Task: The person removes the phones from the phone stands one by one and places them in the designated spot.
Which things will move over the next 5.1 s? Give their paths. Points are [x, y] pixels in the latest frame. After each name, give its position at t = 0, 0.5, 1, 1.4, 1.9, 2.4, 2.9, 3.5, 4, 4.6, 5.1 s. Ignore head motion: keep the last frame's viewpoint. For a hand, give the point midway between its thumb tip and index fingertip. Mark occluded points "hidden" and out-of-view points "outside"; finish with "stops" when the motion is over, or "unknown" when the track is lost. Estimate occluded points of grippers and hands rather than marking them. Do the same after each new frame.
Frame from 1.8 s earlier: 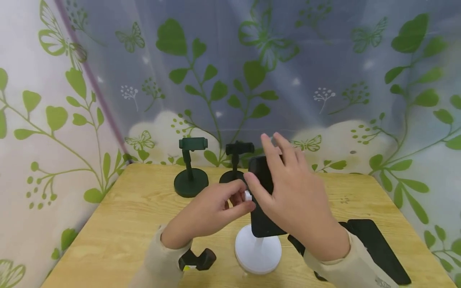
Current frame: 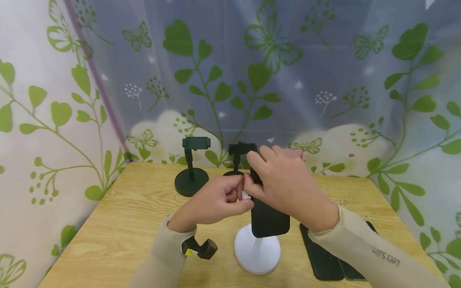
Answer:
black smartphone: [269, 201] [270, 203] [265, 210] [266, 210] [265, 212] [262, 218] [264, 231] [301, 246] [291, 244] stops
white phone stand: [261, 227] [262, 229] [260, 227] [259, 226] [259, 224] [258, 224] [257, 223] [257, 222] [252, 218] stops
left hand: [247, 200] [244, 202] [245, 202] [245, 201] [245, 200] [251, 199] [250, 200] [247, 197] [240, 190] stops
right hand: [256, 172] [261, 174] [262, 179] [263, 179] [260, 180] [255, 186] [265, 211] [303, 221] [278, 215] [273, 214] [272, 216]

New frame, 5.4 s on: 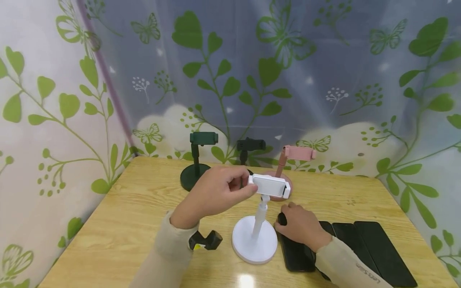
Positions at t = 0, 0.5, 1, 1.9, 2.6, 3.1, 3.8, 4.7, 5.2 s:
white phone stand: [261, 216] [263, 216] [263, 216] [264, 216] [263, 215] [265, 215] [266, 221] [345, 209] [344, 171]
left hand: [249, 188] [251, 188] [252, 188] [252, 188] [251, 191] [252, 195] [252, 197] [257, 191] [253, 184]
right hand: [277, 216] [278, 219] [281, 218] [292, 177] [280, 183] [282, 181] [280, 188] [364, 158] [362, 138]

